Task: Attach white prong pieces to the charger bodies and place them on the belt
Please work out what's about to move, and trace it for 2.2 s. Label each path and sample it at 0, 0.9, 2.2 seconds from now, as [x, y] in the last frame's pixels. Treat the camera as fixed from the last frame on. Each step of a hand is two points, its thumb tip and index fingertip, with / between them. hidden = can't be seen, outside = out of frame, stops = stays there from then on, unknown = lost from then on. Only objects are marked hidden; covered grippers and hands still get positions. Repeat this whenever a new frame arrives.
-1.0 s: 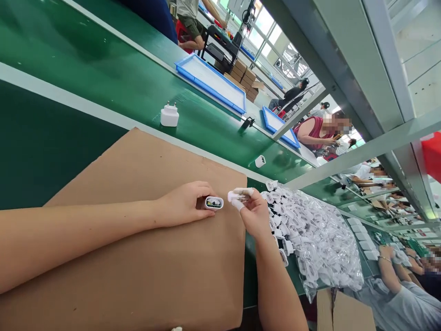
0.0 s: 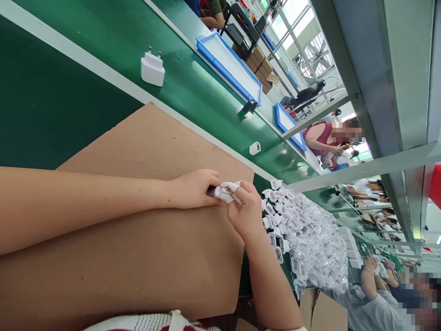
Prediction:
white charger body: [213, 191] hidden [204, 87]
white prong piece: [220, 192] hidden [207, 76]
white charger body: [255, 148] [255, 148] [238, 192]
white prong piece: hidden [278, 194] [247, 192]
left hand: [224, 201]/[213, 199] [259, 134]/[243, 116] [248, 199]/[242, 198]
right hand: [233, 198]/[227, 202] [277, 200]/[277, 187] [262, 201]/[254, 199]

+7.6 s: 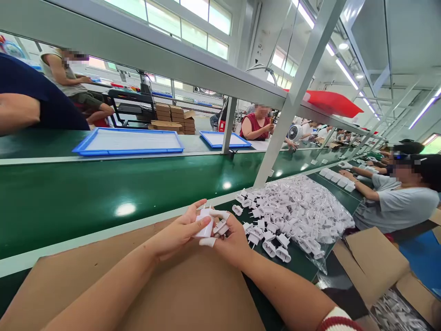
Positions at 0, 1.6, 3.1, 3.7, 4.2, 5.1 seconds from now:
white charger body: [204, 226] hidden [21, 232] [21, 232] hidden hidden
white prong piece: [206, 213] hidden [10, 223] [10, 223] hidden hidden
white charger body: hidden [231, 183] [231, 183] [231, 183] [223, 188] [166, 272]
white prong piece: hidden [201, 246] [207, 233] [198, 247] [198, 247] [190, 257]
right hand: [200, 243]/[208, 213] [189, 261]/[196, 237] [204, 235]/[205, 229] [188, 250]/[195, 242] [192, 249]/[195, 244] [206, 250]/[189, 250]

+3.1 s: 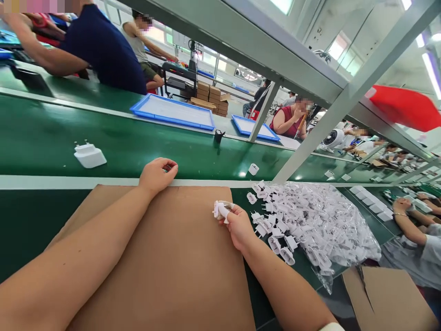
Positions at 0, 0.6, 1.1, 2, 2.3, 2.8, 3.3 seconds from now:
white charger body: [254, 169] [254, 169] [244, 173] [181, 229] [179, 230] [175, 233] [173, 228]
white prong piece: [220, 210] [209, 219] [209, 219] [201, 225] [202, 225] [203, 224] [200, 207]
left hand: [176, 168]/[177, 169] [236, 177]/[233, 163] [235, 175]/[235, 170] [207, 230]/[204, 232] [207, 231]/[200, 235] [209, 230]/[199, 236] [204, 227]/[206, 221]
right hand: [217, 210]/[218, 205] [201, 218]/[207, 214] [204, 219]/[207, 216] [216, 224]/[202, 219] [219, 225]/[202, 222] [222, 226]/[217, 232] [205, 230]/[214, 197]

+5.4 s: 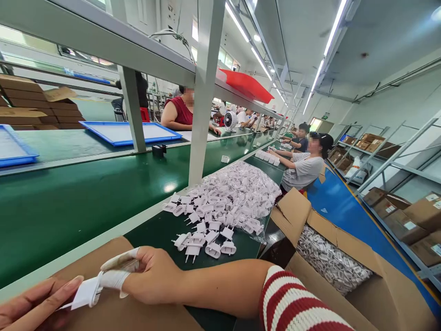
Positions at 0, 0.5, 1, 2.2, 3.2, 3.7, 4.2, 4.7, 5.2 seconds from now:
white charger body: hidden hidden outside outside outside outside outside outside [37, 288]
white prong piece: [87, 292] [87, 297] [92, 290] [89, 284] [92, 293] [113, 275] [117, 274] [108, 274] [121, 258]
right hand: [79, 298]/[95, 277] [83, 306]/[97, 281] [97, 288]/[107, 268] [110, 288]/[120, 265] [108, 297]/[126, 264] [112, 287]/[129, 263] [107, 285]/[119, 267] [99, 280]/[108, 269] [117, 261]/[125, 254]

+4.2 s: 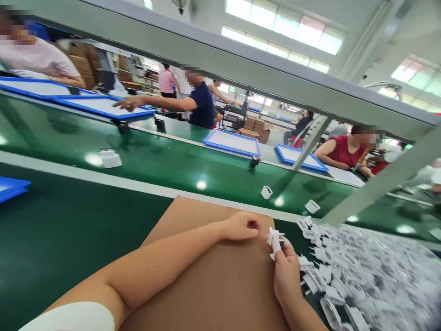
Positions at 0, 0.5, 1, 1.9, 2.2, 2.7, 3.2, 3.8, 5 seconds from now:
white charger body: [267, 192] [267, 192] [267, 217] [241, 246] [243, 250] [240, 195] [158, 179] stops
white prong piece: [274, 238] [274, 234] [282, 232] [250, 251] [252, 252] [238, 188] [225, 178] stops
white charger body: [312, 207] [312, 207] [312, 207] [312, 207] [312, 207] [312, 207] [257, 195] [251, 245] [241, 252]
white prong piece: hidden hidden hidden hidden hidden hidden [284, 233] [270, 266] [246, 249]
left hand: [255, 232]/[257, 231] [261, 196]/[253, 180] [257, 217]/[262, 208] [256, 259]/[253, 258] [256, 260]/[255, 256] [239, 196]/[236, 192] [251, 198]/[257, 182] [253, 250]/[252, 244] [252, 259]/[250, 258]
right hand: [269, 239]/[271, 234] [272, 233]/[271, 231] [281, 232]/[280, 231] [265, 259]/[258, 259] [265, 262]/[259, 259] [304, 242]/[299, 232] [280, 233]/[282, 226] [270, 253]/[269, 251] [262, 251]/[253, 244]

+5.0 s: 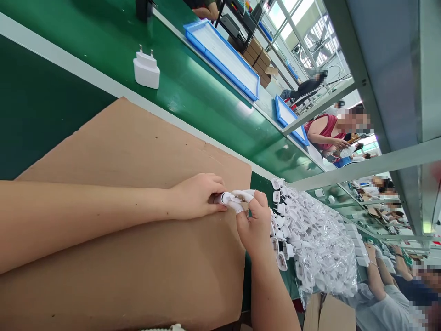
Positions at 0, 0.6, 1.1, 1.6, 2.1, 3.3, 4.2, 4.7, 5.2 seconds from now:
white charger body: [218, 199] [217, 199] [217, 202] [255, 154] [146, 53] [146, 53] [146, 53] [146, 53] hidden
white prong piece: [227, 198] [215, 197] [223, 213] [272, 152] [145, 19] [145, 19] [145, 19] [145, 19] hidden
white prong piece: hidden hidden hidden hidden [267, 198] [243, 192] [244, 191] [248, 197] [251, 193]
left hand: [227, 207]/[223, 205] [227, 207]/[222, 205] [229, 208]/[219, 206] [236, 155]/[231, 149] [233, 148]/[236, 126] [237, 194]/[239, 191] [244, 196]/[238, 190] [249, 198]/[239, 192] [241, 194]/[236, 195]
right hand: [240, 202]/[233, 194] [240, 202]/[231, 197] [240, 205]/[231, 196] [267, 201]/[271, 196] [268, 199]/[265, 189] [238, 202]/[245, 185] [243, 197]/[242, 186] [248, 195]/[242, 190] [252, 199]/[248, 192]

